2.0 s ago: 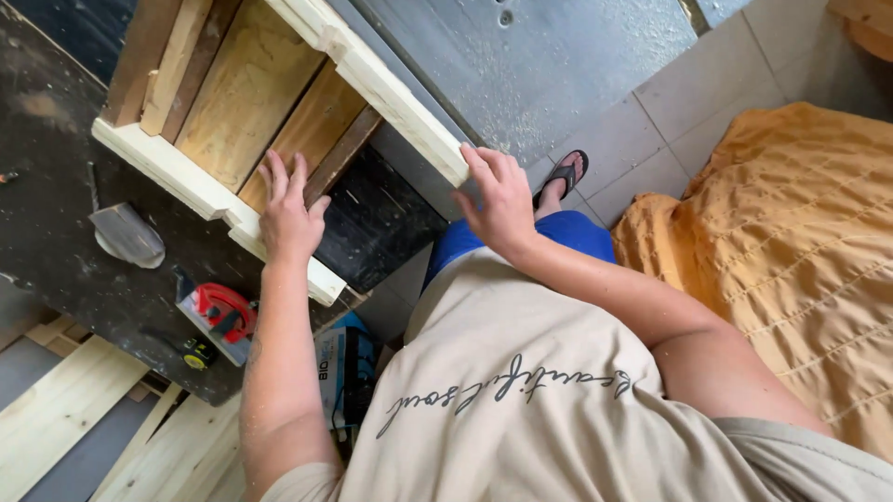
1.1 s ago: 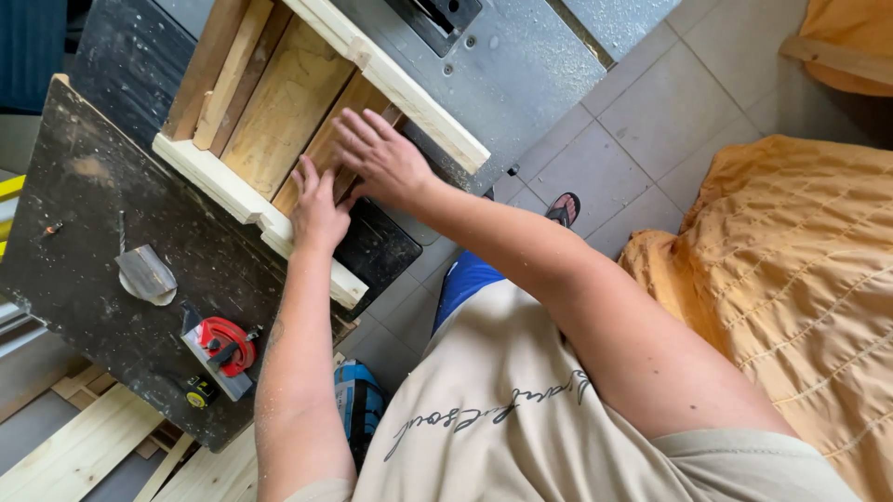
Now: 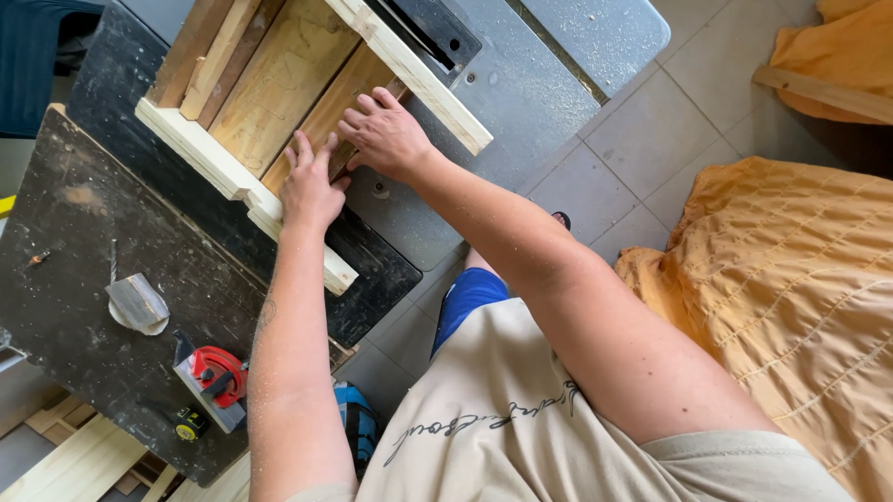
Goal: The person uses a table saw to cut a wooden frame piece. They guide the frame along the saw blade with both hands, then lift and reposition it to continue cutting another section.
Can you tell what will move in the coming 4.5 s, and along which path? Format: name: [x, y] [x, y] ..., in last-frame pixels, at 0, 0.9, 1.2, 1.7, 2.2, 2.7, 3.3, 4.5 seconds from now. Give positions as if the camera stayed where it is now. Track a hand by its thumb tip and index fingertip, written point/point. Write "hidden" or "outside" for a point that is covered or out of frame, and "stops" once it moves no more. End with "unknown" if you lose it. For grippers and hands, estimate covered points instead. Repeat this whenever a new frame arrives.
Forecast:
wooden box frame with pale notched side rails: [292, 91] [283, 68] [281, 61] [275, 57] [266, 50] [263, 51] [256, 40] [236, 21]
left hand: [346, 179]/[332, 135] [342, 164]/[325, 119] [338, 161]/[321, 116] [332, 155]/[315, 109] [325, 148]/[307, 103] [321, 141]/[306, 108] [317, 138]/[301, 105] [295, 119]/[283, 74]
right hand: [346, 170]/[347, 130] [342, 157]/[343, 112] [340, 154]/[340, 110] [332, 150]/[333, 105] [323, 143]/[325, 97] [314, 146]/[319, 99] [305, 139]/[315, 94] [283, 115]/[297, 74]

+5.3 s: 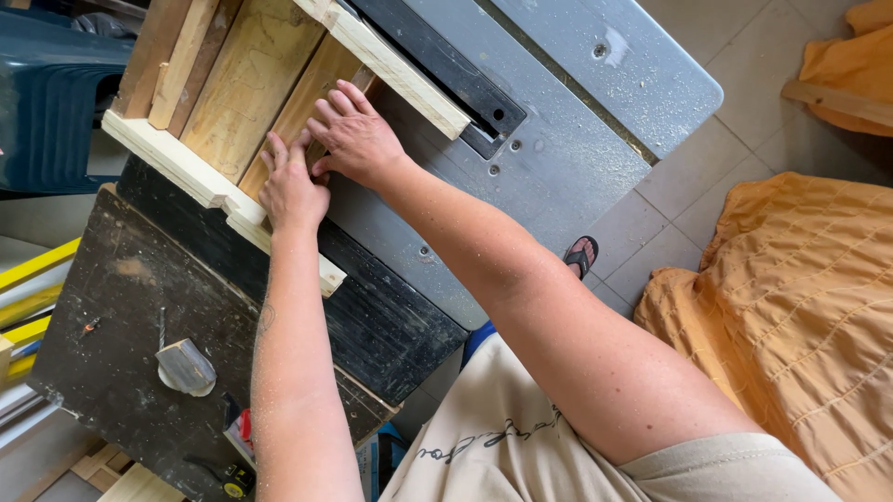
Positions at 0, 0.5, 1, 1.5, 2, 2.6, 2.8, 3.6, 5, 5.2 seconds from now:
wooden box frame with pale notched side rails: [258, 88] [251, 84] [243, 77] [225, 66] [210, 55] [197, 48] [193, 48] [284, 219] [336, 267] [336, 268]
left hand: [320, 174]/[306, 132] [314, 170]/[300, 127] [306, 164]/[292, 121] [294, 152]/[277, 109] [281, 142]/[265, 98] [272, 132]/[256, 91] [271, 131]/[254, 89] [338, 302]/[323, 265] [393, 335]/[371, 304] [394, 334]/[372, 304]
right hand: [310, 172]/[322, 132] [304, 166]/[316, 128] [295, 159]/[307, 120] [282, 150]/[294, 107] [271, 139]/[282, 97] [264, 128]/[273, 86] [263, 126]/[271, 81] [364, 310]/[354, 281] [527, 224]/[535, 216] [528, 209]/[537, 199]

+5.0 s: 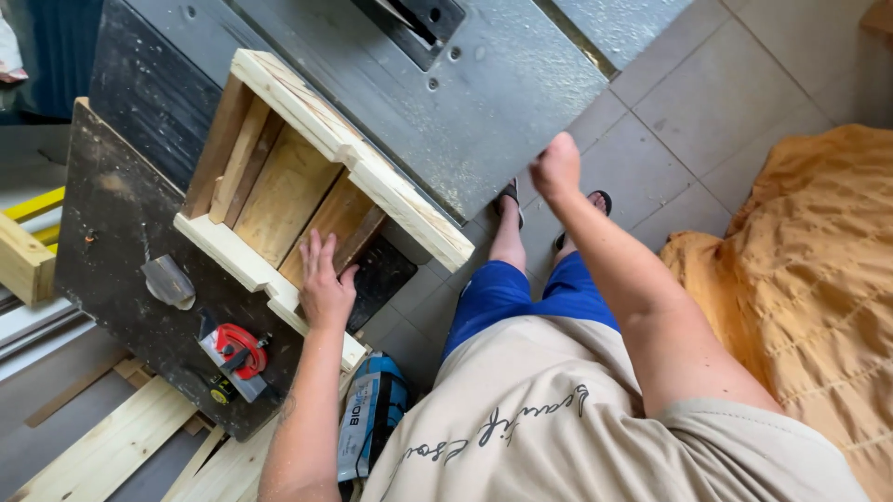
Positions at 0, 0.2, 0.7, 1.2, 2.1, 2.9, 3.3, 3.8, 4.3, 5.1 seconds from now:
wooden box frame with pale notched side rails: [299, 192] [299, 194] [303, 182] [310, 151] [297, 83] [276, 54] [269, 47] [266, 39] [259, 34] [247, 22]
left hand: [358, 268]/[334, 234] [359, 268]/[335, 234] [369, 253]/[349, 229] [370, 244]/[331, 210] [366, 180]/[332, 140] [348, 163]/[315, 123] [344, 157]/[311, 117] [340, 153]/[305, 112] [332, 146]/[298, 105] [320, 136]/[286, 95]
right hand: [518, 165]/[527, 157] [520, 149]/[532, 139] [522, 295]/[536, 293] [373, 227]/[363, 196] [357, 170]/[371, 121] [336, 153]/[348, 99] [332, 147]/[343, 92] [329, 141]/[338, 87] [322, 133]/[328, 81] [309, 123]/[315, 70]

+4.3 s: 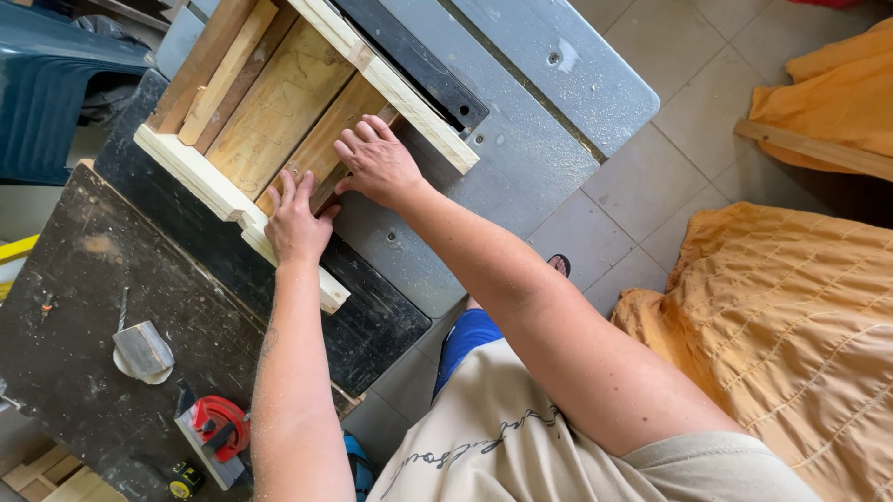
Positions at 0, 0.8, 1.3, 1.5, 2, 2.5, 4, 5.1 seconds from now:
wooden box frame with pale notched side rails: [287, 113] [277, 103] [269, 96] [264, 92] [253, 82] [240, 75] [213, 54] [193, 41]
left hand: [339, 211]/[311, 174] [328, 202]/[300, 165] [321, 194]/[292, 157] [318, 190]/[288, 153] [305, 177]/[278, 141] [297, 168]/[269, 132] [275, 147]/[246, 109] [261, 131]/[231, 92]
right hand: [337, 198]/[347, 154] [325, 189]/[335, 145] [317, 180]/[326, 134] [313, 177]/[322, 130] [298, 159]/[314, 118] [291, 152]/[305, 109] [267, 127]/[279, 79] [252, 109]/[262, 62]

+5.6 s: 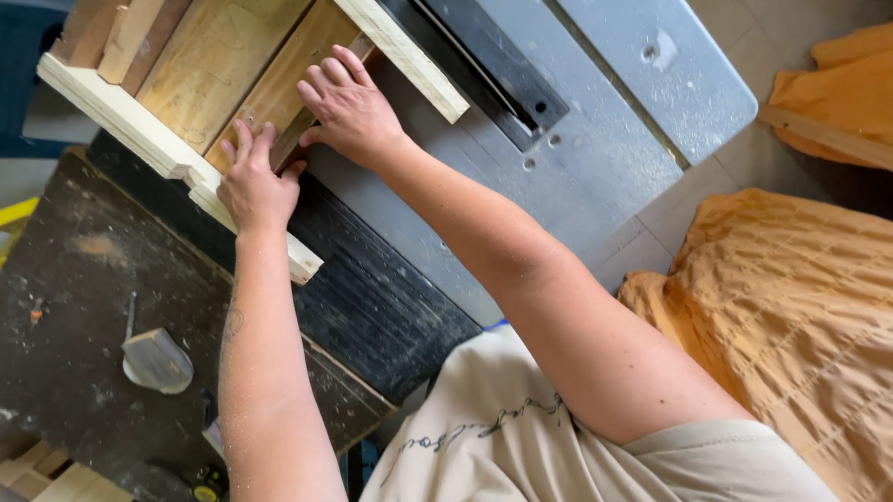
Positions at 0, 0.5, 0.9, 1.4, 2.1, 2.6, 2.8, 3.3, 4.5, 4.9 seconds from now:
wooden box frame with pale notched side rails: [230, 61] [311, 228] [338, 254] [362, 231] [366, 155] [358, 135] [355, 129] [344, 114] [317, 90] [309, 82]
left hand: [301, 164]/[273, 125] [363, 323]/[338, 294] [378, 332]/[354, 305] [406, 308]/[384, 279] [411, 245]/[390, 212] [403, 230]/[384, 197] [400, 228]/[380, 196] [392, 221]/[370, 186] [373, 201]/[351, 165] [363, 191]/[345, 156]
right hand: [297, 145]/[311, 92] [427, 308]/[425, 273] [514, 306]/[511, 292] [453, 313]/[427, 273] [417, 228]/[425, 182] [410, 215]/[421, 169] [406, 212]/[419, 168] [402, 209]/[413, 163] [381, 187]/[391, 139] [370, 172]/[380, 125]

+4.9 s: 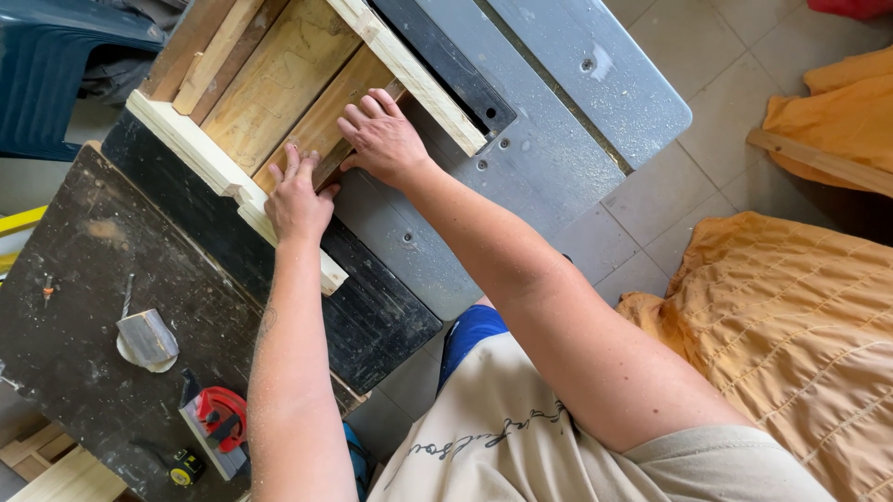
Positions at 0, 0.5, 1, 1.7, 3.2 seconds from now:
wooden box frame with pale notched side rails: [285, 86] [275, 76] [266, 66] [256, 60] [222, 30]
left hand: [334, 187]/[318, 154] [324, 176]/[306, 145] [316, 167]/[298, 136] [309, 160]/[291, 128] [283, 129]/[265, 95]
right hand: [339, 169]/[349, 127] [329, 160]/[338, 116] [322, 151]/[329, 106] [316, 140]/[321, 96] [290, 107]/[297, 58]

